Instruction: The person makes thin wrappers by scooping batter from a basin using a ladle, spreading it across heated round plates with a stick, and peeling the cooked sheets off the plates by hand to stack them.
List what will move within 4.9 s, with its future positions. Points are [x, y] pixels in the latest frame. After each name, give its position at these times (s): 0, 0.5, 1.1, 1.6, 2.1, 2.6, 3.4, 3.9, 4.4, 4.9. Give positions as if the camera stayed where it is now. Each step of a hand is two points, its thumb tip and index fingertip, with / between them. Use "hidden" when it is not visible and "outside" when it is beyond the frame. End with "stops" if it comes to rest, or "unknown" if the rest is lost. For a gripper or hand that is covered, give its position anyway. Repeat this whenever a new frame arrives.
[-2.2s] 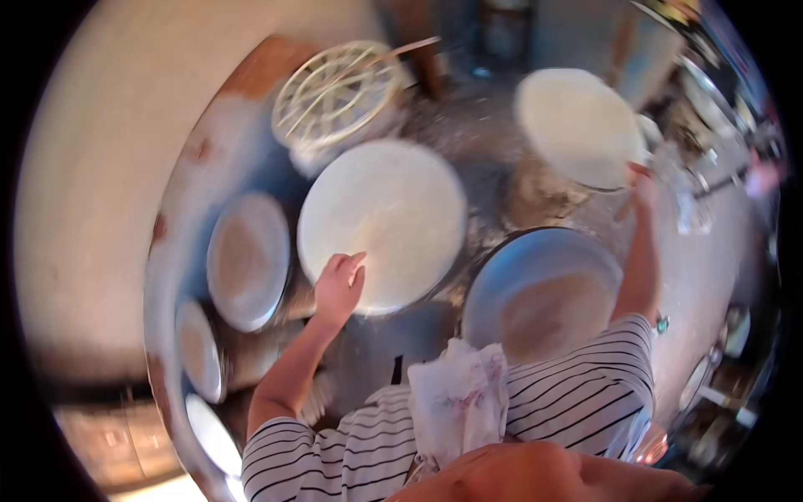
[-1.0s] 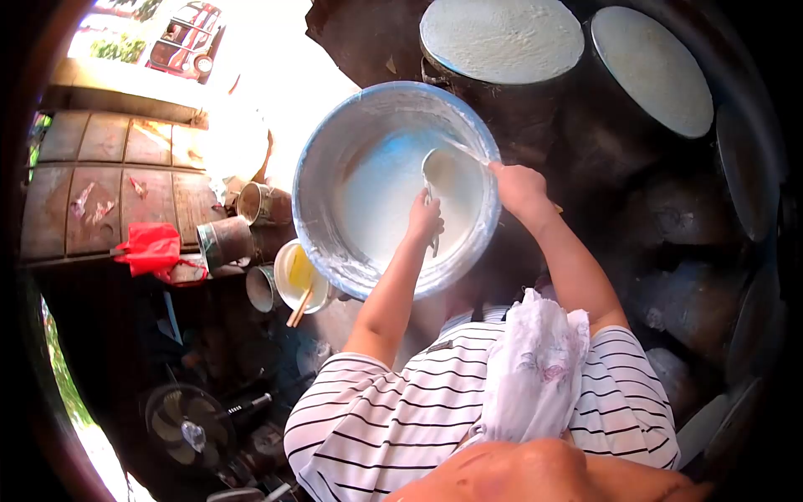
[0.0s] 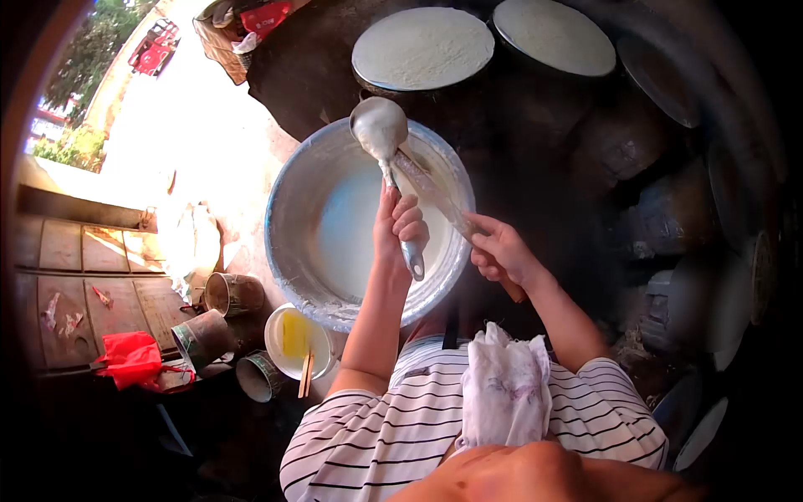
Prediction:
metal ladle: [389, 173] [290, 166] [357, 218] [705, 422] [652, 496] [667, 471] [695, 427] [699, 412] [691, 413] [696, 424]
flat wooden spreading stick: [449, 210] [422, 199] [472, 228] [697, 425] [612, 478] [632, 482] [651, 464] [667, 453] [666, 454] [672, 448]
left hand: [388, 180]/[390, 184] [285, 199]/[286, 244] [331, 254]/[349, 230] [686, 419]/[687, 428] [656, 488]/[653, 488] [668, 466]/[667, 469] [691, 413]/[696, 422] [690, 401]/[697, 405] [680, 418]/[687, 408] [689, 423]/[693, 420]
right hand: [474, 237]/[462, 219] [465, 256]/[443, 228] [518, 322]/[501, 299] [650, 448]/[667, 441] [589, 470]/[594, 471] [617, 467]/[619, 474] [637, 450]/[642, 453] [652, 449]/[655, 450] [646, 463]/[654, 459] [649, 463]/[657, 458]

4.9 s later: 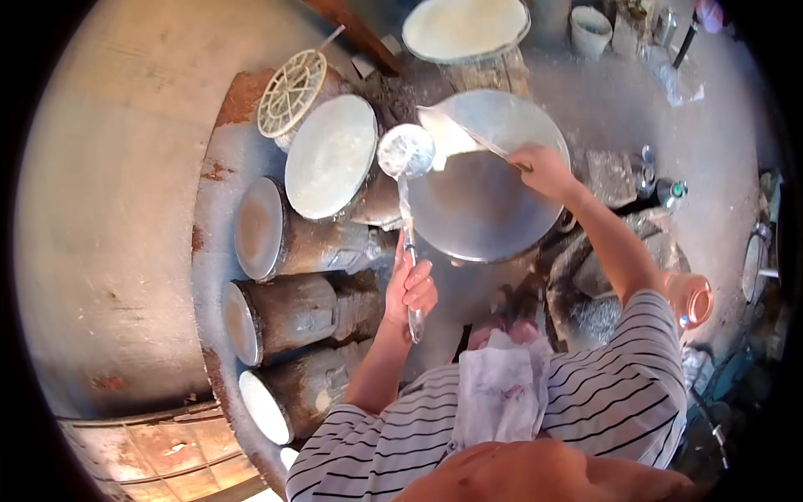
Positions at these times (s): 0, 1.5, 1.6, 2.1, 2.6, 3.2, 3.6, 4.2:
metal ladle: [405, 211] [389, 250] [343, 253] [271, 277] [272, 272] [344, 243] [395, 230] [489, 188]
flat wooden spreading stick: [487, 143] [493, 224] [510, 245] [401, 253] [428, 259] [499, 274] [522, 263] [527, 221]
left hand: [404, 257]/[405, 231] [385, 274]/[377, 288] [337, 285]/[333, 309] [272, 288]/[270, 308] [273, 290]/[270, 310] [335, 274]/[344, 259] [378, 256]/[369, 275] [465, 216]/[485, 195]
right hand: [528, 169]/[515, 158] [556, 261]/[540, 251] [542, 302]/[535, 287] [388, 285]/[405, 278] [419, 313]/[428, 301] [502, 328]/[506, 313] [542, 315]/[540, 302] [523, 260]/[532, 241]

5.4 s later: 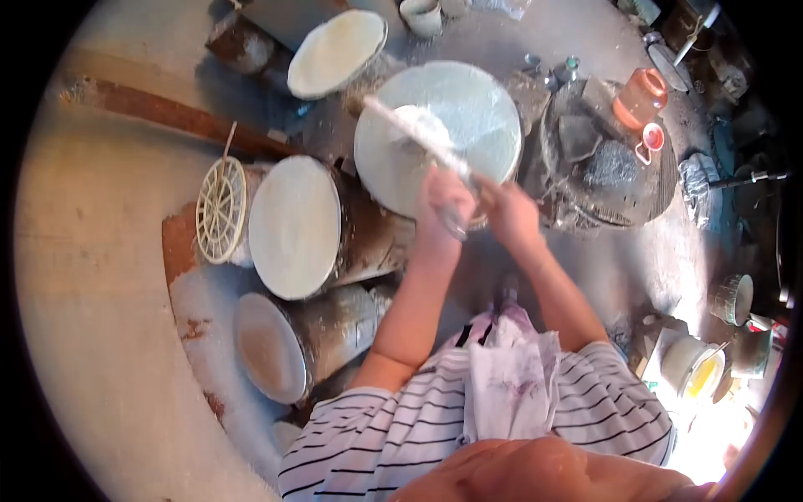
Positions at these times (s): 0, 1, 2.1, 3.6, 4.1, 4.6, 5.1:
metal ladle: [435, 163] [222, 403] [235, 351] [263, 402] [277, 381] [285, 384] [288, 399]
flat wooden spreading stick: [427, 142] [439, 202] [255, 324] [245, 358] [246, 360] [250, 367] [255, 323]
left hand: [431, 164]/[429, 185] [224, 412]/[225, 423] [243, 353]/[238, 346] [285, 399]/[277, 404] [302, 386]/[293, 389] [312, 390]/[303, 394] [310, 397]/[303, 400]
right hand: [489, 201]/[485, 182] [491, 247]/[485, 224] [297, 338]/[283, 335] [258, 328]/[253, 339] [248, 320]/[247, 331] [248, 325]/[244, 338] [257, 291]/[253, 304]

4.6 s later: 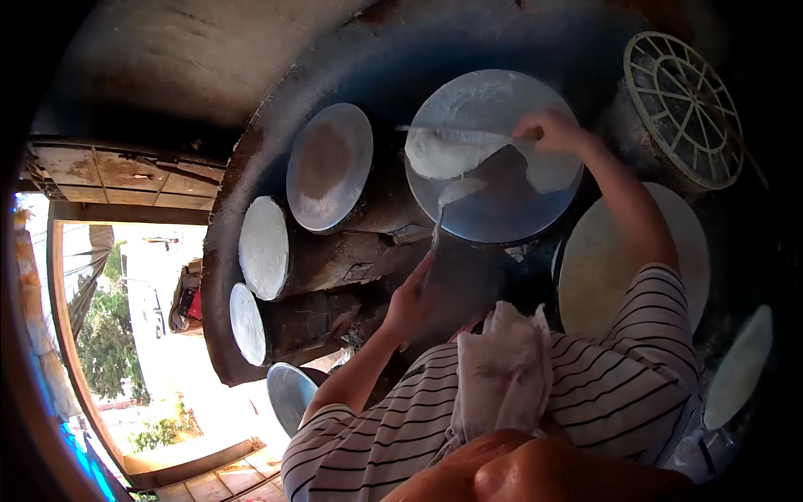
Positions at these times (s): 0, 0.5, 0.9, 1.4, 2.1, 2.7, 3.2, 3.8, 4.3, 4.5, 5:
metal ladle: [439, 222] [415, 231] [333, 225] [275, 251] [314, 246] [438, 214] [486, 184] [460, 161] [394, 217] [301, 219] [259, 184]
flat wooden spreading stick: [464, 132] [541, 168] [457, 204] [421, 239] [502, 240] [549, 199] [570, 221] [540, 247] [512, 208] [453, 219] [613, 357]
left hand: [432, 291]/[425, 259] [422, 285]/[415, 255] [346, 292]/[337, 251] [286, 289]/[281, 253] [321, 285]/[318, 248] [429, 261]/[433, 213] [461, 186]/[446, 202] [456, 165]/[437, 178] [376, 218]/[364, 232] [291, 218]/[286, 237] [249, 185]/[247, 197]
right hand: [537, 143]/[516, 132] [589, 194]/[572, 179] [503, 289]/[501, 272] [407, 268]/[424, 257] [500, 277]/[508, 262] [544, 238]/[550, 225] [545, 286]/[560, 273] [524, 292]/[525, 282] [493, 261]/[505, 246] [460, 263]/[468, 249] [593, 366]/[612, 357]

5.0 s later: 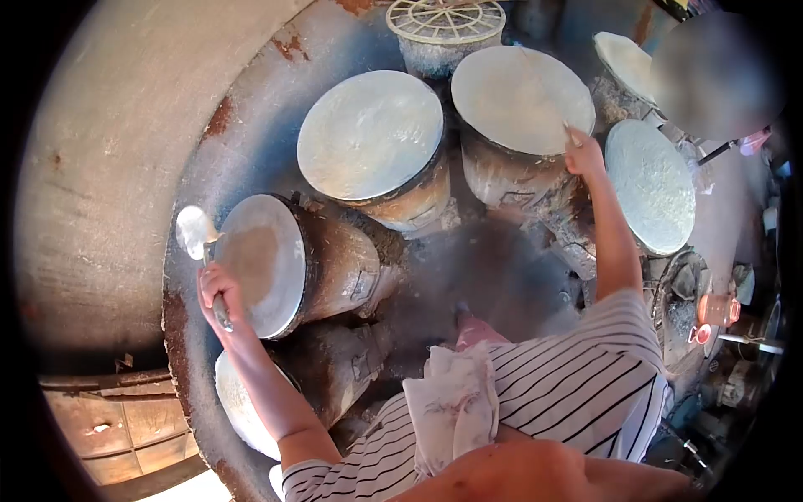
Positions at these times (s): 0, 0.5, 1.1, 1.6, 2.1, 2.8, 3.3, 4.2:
metal ladle: [206, 257] [210, 251] [237, 237] [214, 264] [215, 296] [231, 308] [257, 299] [270, 338]
flat wooden spreading stick: [565, 125] [443, 98] [268, 221] [235, 242] [246, 229] [225, 251] [224, 275] [252, 239]
left hand: [196, 267]/[200, 282] [209, 262]/[211, 276] [247, 249]/[236, 236] [233, 281]/[221, 270] [243, 316]/[226, 305] [263, 314]/[245, 315] [301, 313]/[276, 313] [309, 340]/[288, 346]
right hand: [566, 144]/[566, 129] [500, 147]/[493, 131] [301, 249]/[287, 236] [279, 261]/[263, 253] [289, 237]/[275, 235] [255, 221]/[247, 228] [251, 233]/[245, 242] [268, 197]/[260, 212]

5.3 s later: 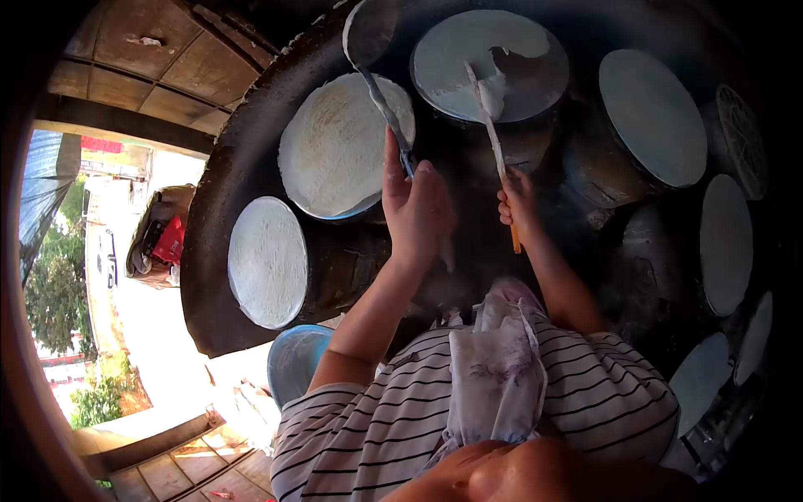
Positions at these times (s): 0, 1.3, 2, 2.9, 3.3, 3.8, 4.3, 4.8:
metal ladle: [388, 115] [503, 52] [494, 4] [486, 74] [454, 69] [270, 384] [339, 350] [339, 350]
flat wooden spreading stick: [493, 141] [545, 29] [534, 55] [527, 96] [518, 94] [490, 191] [350, 179] [320, 154]
left hand: [427, 171]/[391, 136] [542, 100]/[507, 69] [513, 20]/[496, 7] [500, 75]/[500, 77] [447, 79]/[452, 102] [269, 381]/[274, 395] [262, 322]/[247, 326] [240, 294]/[244, 297]
right hand: [506, 181]/[504, 174] [578, 61]/[570, 56] [570, 92]/[564, 82] [555, 136]/[548, 132] [573, 121]/[567, 106] [547, 229]/[541, 210] [416, 225]/[413, 214] [380, 202]/[378, 194]

